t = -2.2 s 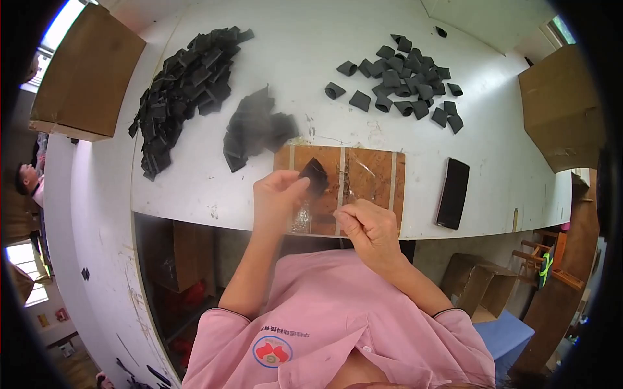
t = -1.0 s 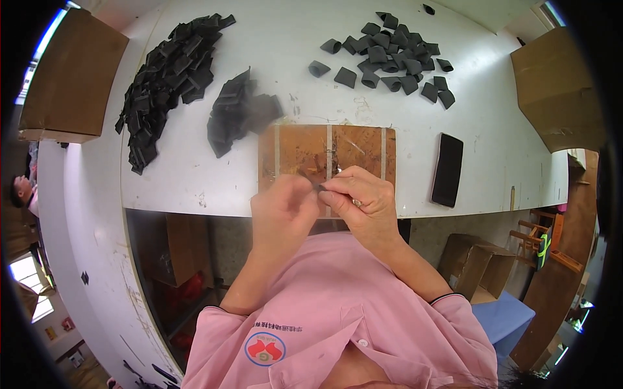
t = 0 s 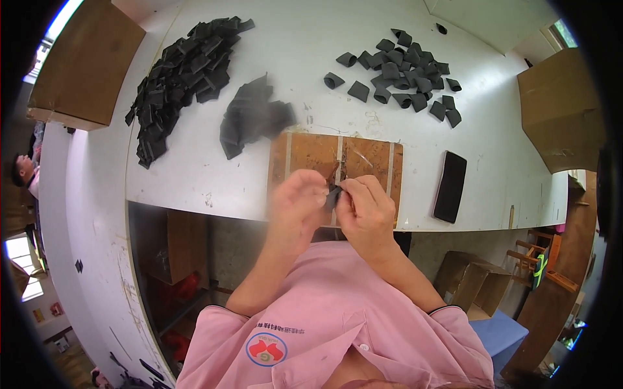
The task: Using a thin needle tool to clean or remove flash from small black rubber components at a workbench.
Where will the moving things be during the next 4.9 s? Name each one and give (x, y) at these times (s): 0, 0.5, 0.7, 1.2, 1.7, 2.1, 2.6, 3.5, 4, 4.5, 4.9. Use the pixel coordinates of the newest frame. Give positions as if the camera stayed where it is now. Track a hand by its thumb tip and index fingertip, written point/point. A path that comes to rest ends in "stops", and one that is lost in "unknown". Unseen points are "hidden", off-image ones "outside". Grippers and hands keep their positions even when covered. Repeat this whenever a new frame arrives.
small black rubber sleeve: (333, 196) (336, 197) (324, 170) (347, 174) (342, 172) (340, 171) (318, 167) (321, 169) (330, 170) hidden hidden
left hand: (320, 193)/(313, 182) (314, 189)/(316, 171) (293, 169)/(309, 151) (327, 171)/(331, 162) (325, 168)/(326, 164) (330, 162)/(332, 161) (284, 167)/(296, 158) (303, 171)/(305, 165) (319, 174)/(320, 167) (282, 127)/(280, 120) (285, 164)/(288, 155)
right hand: (344, 194)/(345, 184) (352, 183)/(350, 201) (340, 144)/(340, 168) (340, 189)/(357, 160) (333, 181)/(341, 164) (332, 182)/(341, 167) (335, 182)/(338, 163) (334, 177)/(343, 169) (329, 180)/(341, 167) (384, 142)/(366, 149) (368, 187)/(360, 194)

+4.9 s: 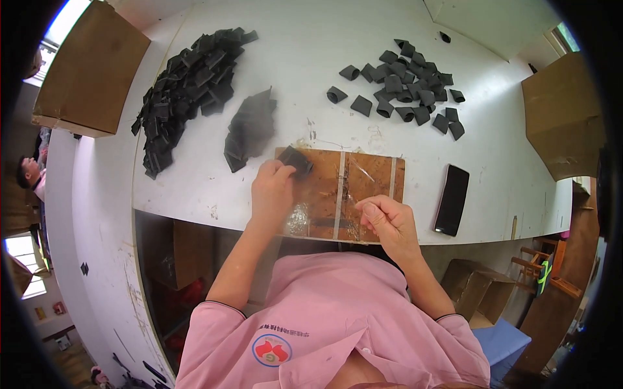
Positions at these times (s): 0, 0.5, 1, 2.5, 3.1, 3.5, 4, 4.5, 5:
small black rubber sleeve: hidden (297, 183) (336, 221) (337, 220) (337, 220) (334, 216) (326, 195) (308, 191) (328, 188)
left hand: (288, 178)/(291, 170) (287, 186)/(288, 179) (310, 224)/(306, 219) (333, 225)/(331, 224) (330, 227)/(328, 211) (305, 215)/(313, 202) (322, 194)/(311, 157) (284, 191)/(292, 190) (319, 192)/(321, 185)
right hand: (369, 205)/(360, 211) (347, 226)/(345, 226) (333, 224)/(333, 224) (344, 228)/(351, 220) (349, 215)/(346, 215) (348, 207)/(347, 222) (344, 191)/(351, 181) (333, 202)/(345, 192) (334, 200)/(345, 189)

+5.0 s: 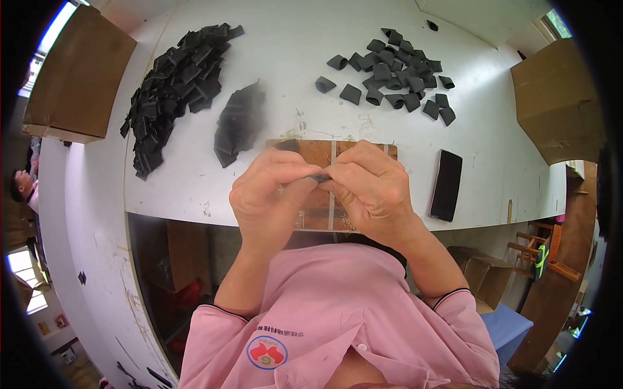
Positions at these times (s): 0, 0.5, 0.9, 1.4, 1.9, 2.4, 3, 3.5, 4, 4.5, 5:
small black rubber sleeve: (320, 177) (340, 42) stops
small black rubber sleeve: hidden (286, 157) (320, 210) (352, 207) (346, 208) (334, 193) (330, 211) (330, 203) (319, 194) (319, 183) (298, 176)
left hand: (310, 179)/(312, 171) (271, 145)/(267, 142) (307, 198)/(307, 194) (326, 204)/(331, 197) (330, 209)/(332, 202) (329, 200)/(327, 197) (314, 206)/(308, 198) (312, 202)/(316, 196) (287, 184)/(303, 167) (305, 181)/(293, 151) (270, 174)/(275, 173)
right hand: (327, 187)/(338, 174) (346, 189)/(343, 187) (332, 205)/(333, 194) (359, 191)/(350, 194) (348, 195)/(342, 198) (337, 203)/(342, 194) (343, 201)/(341, 215) (351, 182)/(349, 206) (331, 168)/(334, 191) (324, 169)/(335, 171) (317, 191)/(328, 172)

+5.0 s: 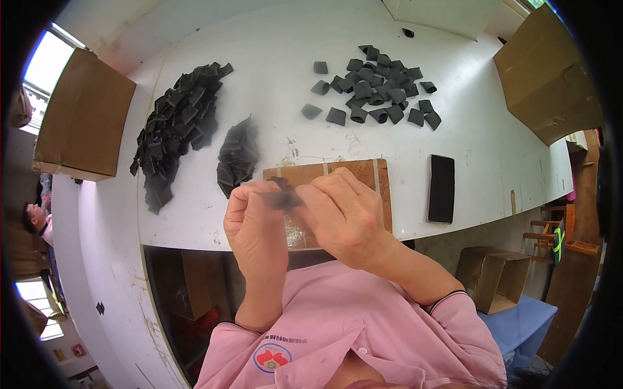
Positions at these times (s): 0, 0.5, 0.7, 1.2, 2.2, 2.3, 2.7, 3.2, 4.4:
small black rubber sleeve: (283, 199) (299, 200) (293, 201) hidden hidden hidden hidden hidden hidden
small black rubber sleeve: hidden hidden hidden (290, 196) (317, 226) (314, 225) (306, 210) (294, 204) hidden
small black rubber sleeve: hidden hidden hidden (271, 193) (271, 193) (271, 193) (271, 193) hidden (290, 207)
left hand: (259, 200)/(263, 199) (285, 201)/(281, 194) (290, 203)/(281, 200) (298, 211)/(292, 201) (306, 223)/(299, 210) (297, 219)/(294, 204) (286, 210)/(291, 191) (277, 207)/(279, 196) (283, 197)/(283, 196)
right hand: (303, 211)/(309, 192) (314, 206)/(321, 205) (313, 206)/(320, 207) (335, 206)/(331, 209) (329, 212)/(325, 223) (325, 211)/(324, 226) (308, 194)/(313, 209) (301, 221)/(310, 196) (308, 240)/(317, 217)

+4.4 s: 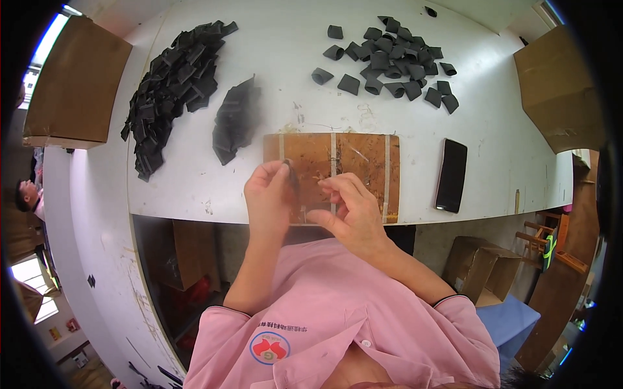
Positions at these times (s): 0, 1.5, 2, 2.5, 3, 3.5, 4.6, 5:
small black rubber sleeve: (292, 178) (328, 197) (312, 196) (315, 181) (303, 176) (319, 173) hidden hidden
small black rubber sleeve: hidden hidden hidden hidden hidden hidden (327, 190) (339, 198)
left hand: (285, 166)/(284, 166) (313, 198)/(309, 188) (284, 188)/(291, 168) (305, 175)/(294, 145) (268, 177)/(280, 175) (317, 175)/(313, 171) (314, 200)/(321, 186) (312, 199)/(318, 196)
right hand: (311, 217)/(322, 192) (339, 190)/(340, 184) (326, 169)/(332, 191) (322, 193)/(341, 161) (325, 179)/(329, 165) (333, 179)/(332, 162) (336, 203)/(337, 193) (364, 210)/(359, 199)

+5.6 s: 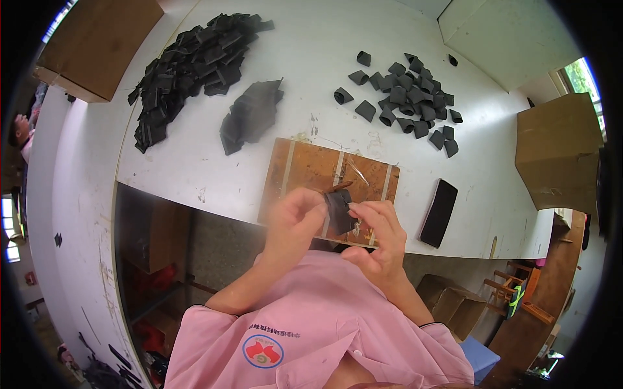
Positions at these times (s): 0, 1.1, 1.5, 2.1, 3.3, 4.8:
small black rubber sleeve: (339, 210) (340, 208) (333, 186) (312, 175) (323, 181) hidden
left hand: (324, 207)/(324, 210) (315, 198)/(320, 185) (319, 177)/(318, 157) (282, 161)/(294, 157) (296, 181)/(304, 177) (277, 96)/(270, 90)
right hand: (349, 229)/(353, 215) (357, 197)/(353, 215) (343, 179)/(344, 185) (330, 194)/(357, 168) (343, 192)/(349, 178) (379, 173)/(367, 173)

